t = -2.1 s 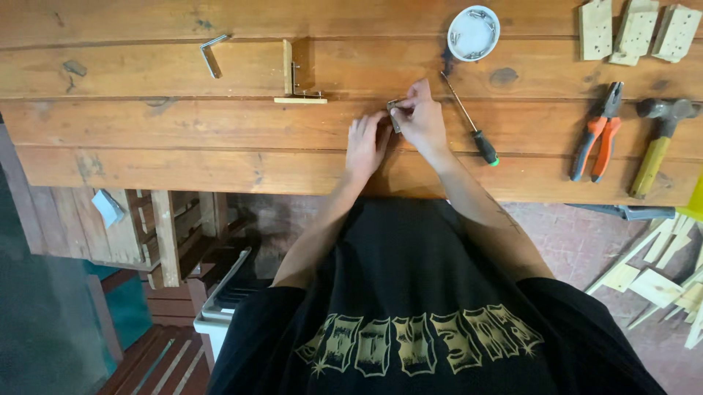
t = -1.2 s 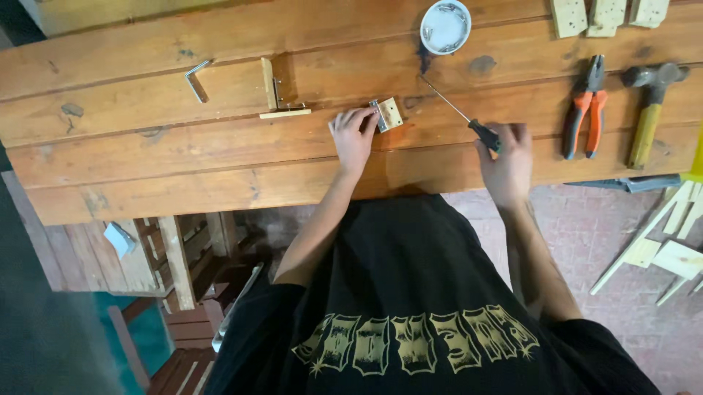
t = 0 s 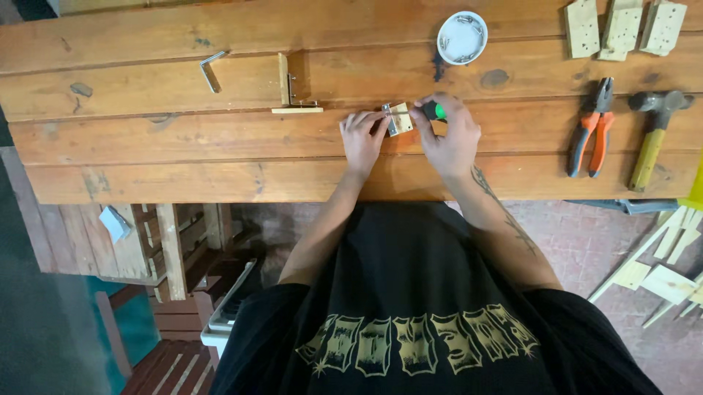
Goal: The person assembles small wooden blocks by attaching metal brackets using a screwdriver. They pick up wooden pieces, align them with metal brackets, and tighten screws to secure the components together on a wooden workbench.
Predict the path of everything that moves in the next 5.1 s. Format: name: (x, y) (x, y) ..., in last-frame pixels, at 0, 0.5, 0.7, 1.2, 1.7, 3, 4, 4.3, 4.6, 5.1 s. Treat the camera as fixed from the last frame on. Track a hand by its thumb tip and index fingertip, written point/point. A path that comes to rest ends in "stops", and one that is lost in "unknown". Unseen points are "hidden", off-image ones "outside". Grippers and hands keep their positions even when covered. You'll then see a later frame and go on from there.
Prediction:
screwdriver with black and green handle: (420, 111) (402, 103) (399, 114) (396, 114) (396, 111) hidden hidden hidden hidden hidden
small drilled wooden block: (401, 118) (401, 123) (394, 126) (396, 129) (399, 129) (396, 132) (398, 131) (395, 133) (397, 132) (400, 131)
left hand: (388, 118)/(385, 115) (388, 117)/(385, 117) (387, 117)/(386, 115) (387, 119)/(385, 116) (387, 120)/(384, 117) (389, 123)/(382, 124) (392, 121)/(385, 124) (383, 128)/(378, 116) (382, 131)/(377, 115) (390, 118)/(380, 119)
right hand: (410, 108)/(431, 96) (408, 110)/(420, 71) (392, 114)/(414, 108) (398, 117)/(404, 106) (405, 109)/(406, 107) (405, 125)/(384, 118) (412, 103)/(387, 99) (404, 119)/(396, 127) (387, 120)/(389, 126) (413, 112)/(391, 116)

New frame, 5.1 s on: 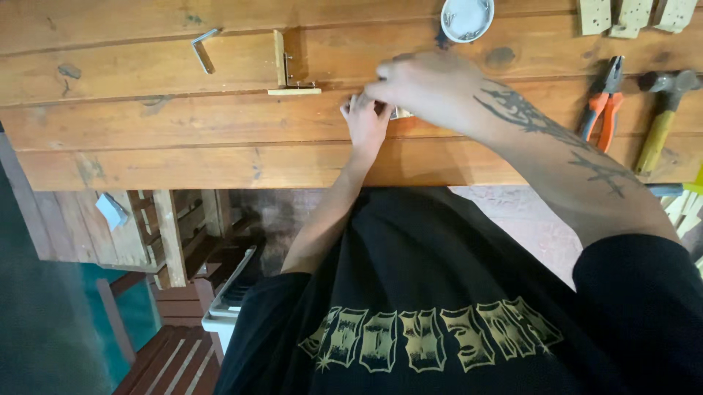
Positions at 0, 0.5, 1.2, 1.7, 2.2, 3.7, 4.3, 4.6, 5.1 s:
small drilled wooden block: (401, 112) (402, 113) (401, 111) (403, 112) (401, 112) (383, 107) (372, 121) (370, 126) (392, 105)
metal angle bracket: hidden hidden hidden hidden hidden (384, 96) (385, 102) (386, 110) (412, 100)
notched drilled wooden block: (595, 14) (595, 14) (595, 14) (595, 14) (595, 14) (595, 14) (470, 66) (406, 107) (412, 111)
left hand: (391, 99)/(380, 100) (385, 102)/(376, 99) (392, 100)/(380, 103) (388, 103)/(378, 88) (389, 99)/(381, 103) (390, 125)/(381, 84) (376, 137)/(371, 103) (372, 144)/(373, 108) (393, 125)/(408, 87)
right hand: (416, 90)/(394, 95) (398, 80)/(405, 88) (413, 86)/(407, 99) (402, 99)/(394, 96) (410, 76)/(408, 90) (568, 28)/(618, 5) (479, 88)/(506, 64) (415, 123)/(419, 99) (422, 106)/(424, 98)

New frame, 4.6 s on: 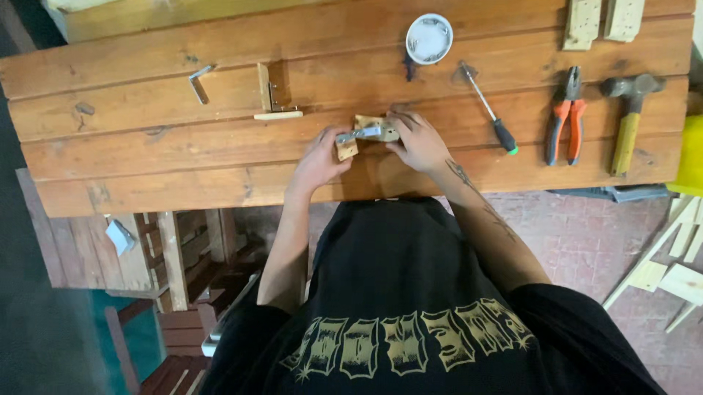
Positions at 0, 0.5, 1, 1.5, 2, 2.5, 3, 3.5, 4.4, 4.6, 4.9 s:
small drilled wooden block: (347, 147) (366, 128) (370, 113) (372, 110) (373, 109) (370, 110) (370, 110) (371, 112) (371, 112) (372, 113) (366, 108)
metal angle bracket: (361, 133) (385, 122) stops
left hand: (351, 164)/(349, 131) (369, 146)/(379, 111) (364, 134)/(346, 104) (377, 134)/(373, 128) (380, 137)/(378, 127) (380, 136)/(379, 127) (374, 138)/(381, 129) (376, 137)/(380, 129) (379, 140)/(382, 134) (383, 142)/(382, 134) (385, 136)/(383, 132)
right hand: (389, 143)/(389, 121) (395, 128)/(396, 120) (383, 133)/(386, 130) (382, 129)/(384, 128) (384, 130)/(386, 127) (425, 45)/(418, 40) (443, 63)/(426, 51) (388, 141)/(386, 138) (384, 136)/(387, 133) (386, 135)/(390, 133) (413, 130)/(423, 130)

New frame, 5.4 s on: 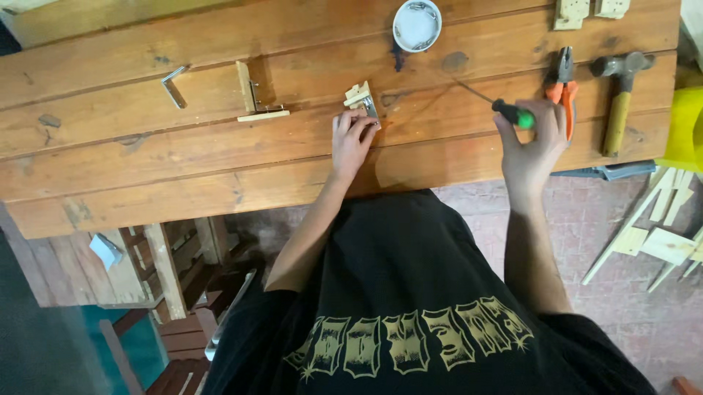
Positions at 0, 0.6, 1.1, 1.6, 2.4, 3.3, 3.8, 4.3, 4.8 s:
screwdriver with black and green handle: (493, 103) (404, 116) (400, 116) (387, 112) (378, 122) hidden hidden (397, 115) (418, 114)
small drilled wooden block: (356, 98) (356, 97) (357, 98) (355, 97) (355, 101) (354, 100) (381, 89) (360, 115) (362, 109)
notched drilled wooden block: (362, 105) (362, 107) (361, 107) (358, 106) (359, 110) (358, 107) (368, 105) (379, 103) (379, 99)
right hand: (493, 115)/(511, 105) (398, 114)/(413, 100) (387, 121)/(412, 101) (358, 118)/(416, 121) (383, 128)/(380, 117) (362, 131)/(363, 109) (368, 109)/(387, 114) (420, 115)/(391, 119) (414, 112)/(409, 114)

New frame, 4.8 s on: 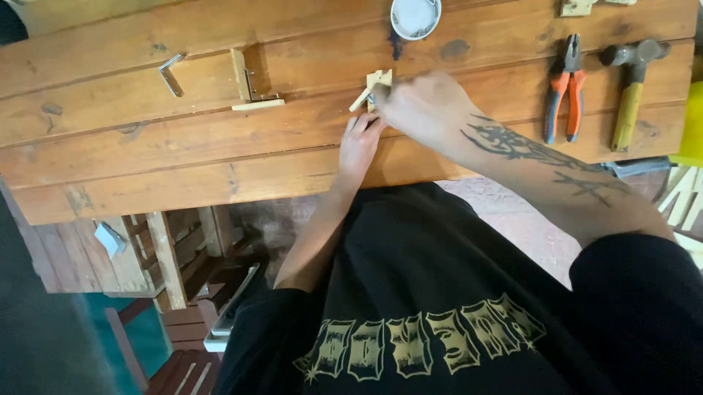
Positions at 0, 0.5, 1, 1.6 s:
screwdriver with black and green handle: (416, 101) (436, 101) (453, 102) (453, 107)
left hand: (384, 125)/(386, 118) (389, 125)/(388, 119) (397, 113)/(391, 111) (385, 126)/(384, 120)
right hand: (410, 97)/(404, 99) (418, 93)/(427, 105) (462, 114)/(473, 105) (381, 106)/(373, 87)

